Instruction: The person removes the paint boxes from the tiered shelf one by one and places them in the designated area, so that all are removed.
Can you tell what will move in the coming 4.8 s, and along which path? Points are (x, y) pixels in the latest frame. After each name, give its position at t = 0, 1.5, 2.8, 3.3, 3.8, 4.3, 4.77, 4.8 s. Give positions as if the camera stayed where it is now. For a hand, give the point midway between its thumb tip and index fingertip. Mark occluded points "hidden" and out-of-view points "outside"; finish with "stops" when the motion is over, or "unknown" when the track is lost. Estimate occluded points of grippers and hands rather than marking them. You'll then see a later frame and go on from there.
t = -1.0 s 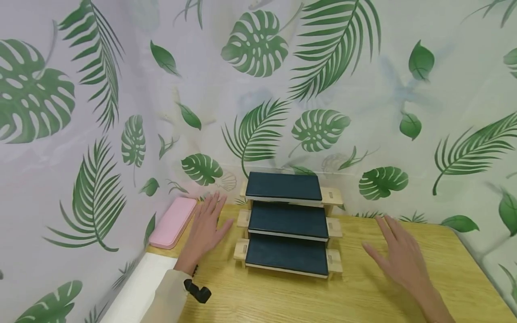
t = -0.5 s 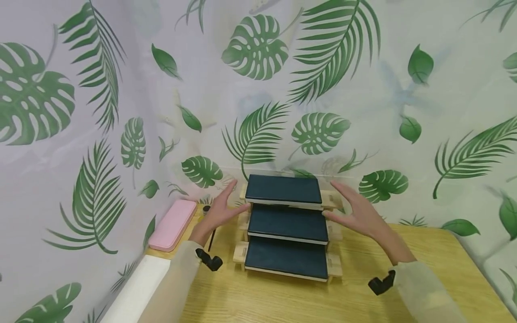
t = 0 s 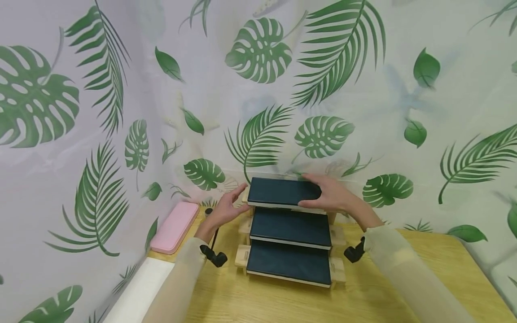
dark blue flat paint box: (286, 192) (288, 194) (324, 198) (359, 204) (386, 217) (432, 232) (457, 257) (458, 258)
right hand: (305, 187) (296, 191) (334, 196) (365, 203) (390, 216) (432, 230) (455, 258) (456, 260)

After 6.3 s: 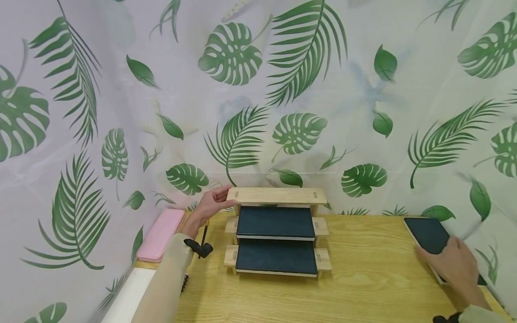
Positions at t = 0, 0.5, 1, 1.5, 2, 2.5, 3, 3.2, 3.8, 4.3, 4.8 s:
dark blue flat paint box: (275, 222) (275, 222) (275, 222) (275, 222) (275, 222) (275, 222) (276, 223) (276, 222) (276, 224) (276, 226) (288, 224)
left hand: (244, 190) (243, 190) (241, 197) (242, 211) (242, 216) stops
right hand: (426, 238) (382, 221) (339, 217) (312, 217) (297, 221) (292, 219) (288, 216) (288, 217) (289, 218) (287, 221) (300, 220)

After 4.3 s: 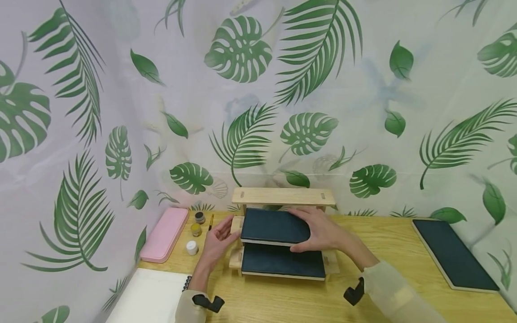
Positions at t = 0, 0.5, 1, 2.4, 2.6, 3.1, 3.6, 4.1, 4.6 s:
dark blue flat paint box: (283, 228) (296, 226) (335, 209) (406, 245) (408, 247) (409, 248) (410, 249) stops
left hand: (246, 218) (246, 218) (246, 218) (246, 219) (247, 219) (246, 219) (246, 219) (247, 219) (245, 229)
right hand: (294, 222) (307, 222) (344, 210) (401, 242) (404, 245) (405, 246) (405, 248) (401, 238) (368, 238)

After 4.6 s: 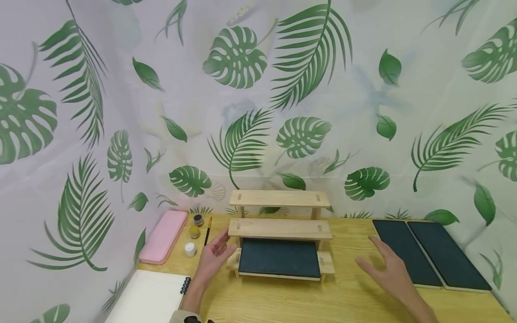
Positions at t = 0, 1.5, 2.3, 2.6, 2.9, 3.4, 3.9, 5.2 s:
dark blue flat paint box: (279, 257) (281, 258) (280, 259) (281, 262) (283, 264) (304, 236) (361, 221) (363, 249)
left hand: (242, 230) (243, 246) stops
right hand: (363, 238) (293, 251) (289, 254) (291, 257) (292, 259) (314, 236) (363, 227) (357, 246)

